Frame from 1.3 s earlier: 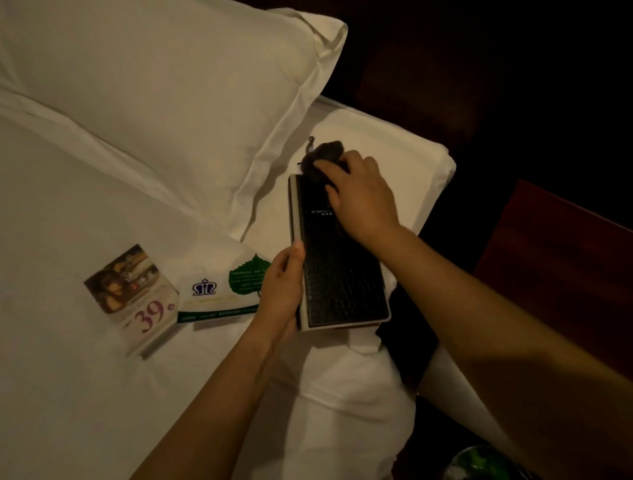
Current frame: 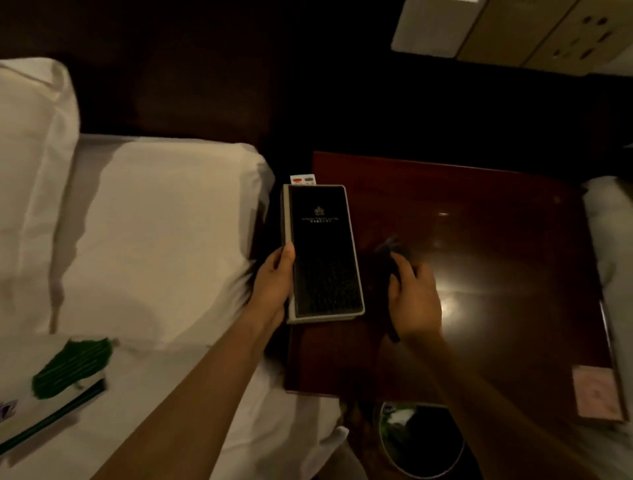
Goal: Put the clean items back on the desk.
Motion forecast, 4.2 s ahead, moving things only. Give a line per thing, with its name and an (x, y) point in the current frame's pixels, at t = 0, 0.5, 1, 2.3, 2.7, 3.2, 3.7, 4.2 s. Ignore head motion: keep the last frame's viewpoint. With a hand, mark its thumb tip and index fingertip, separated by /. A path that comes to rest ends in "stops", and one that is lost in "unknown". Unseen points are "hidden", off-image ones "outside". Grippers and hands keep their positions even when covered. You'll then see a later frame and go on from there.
black leather hotel folder stand: (322, 252) (336, 197) stops
dark rag: (395, 265) (394, 295) stops
white card with green leaf: (49, 396) (49, 396) (49, 396) (74, 378) (106, 336) (305, 209) (462, 183) (474, 175)
left hand: (292, 243)/(302, 245) (313, 187)/(316, 191) (318, 204)/(305, 186) outside (13, 365)/outside (256, 231)/(229, 182) (444, 186)/(440, 141) (460, 182)/(454, 139)
right hand: (393, 273)/(397, 250) (373, 220)/(390, 194) (349, 207)/(366, 180) (85, 362)/(107, 349) (121, 330)/(138, 329) (340, 211)/(355, 194) (510, 192)/(520, 175) (519, 180)/(534, 161)

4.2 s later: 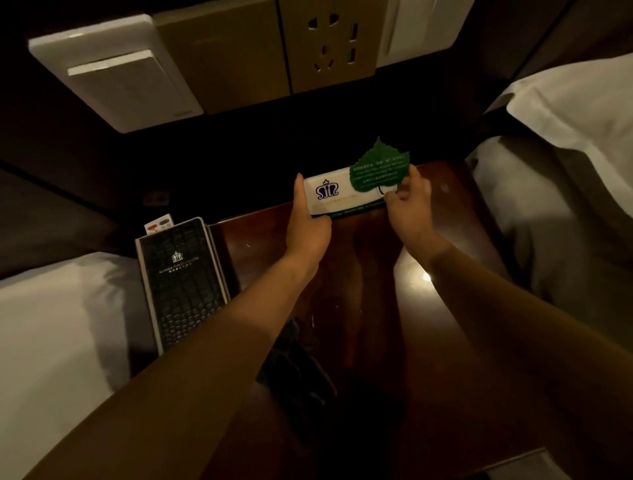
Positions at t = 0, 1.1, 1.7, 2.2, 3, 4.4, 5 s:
white card with green leaf: (356, 188) (377, 170) stops
acrylic advert stand marked 39: outside outside outside outside outside (265, 192) (261, 196)
left hand: (322, 223)/(298, 176) (201, 295)/(214, 273) outside outside outside (270, 241)/(227, 197) (251, 242)/(211, 200)
right hand: (390, 192)/(398, 163) (263, 258)/(279, 240) outside outside outside (286, 228)/(305, 181) (285, 232)/(312, 185)

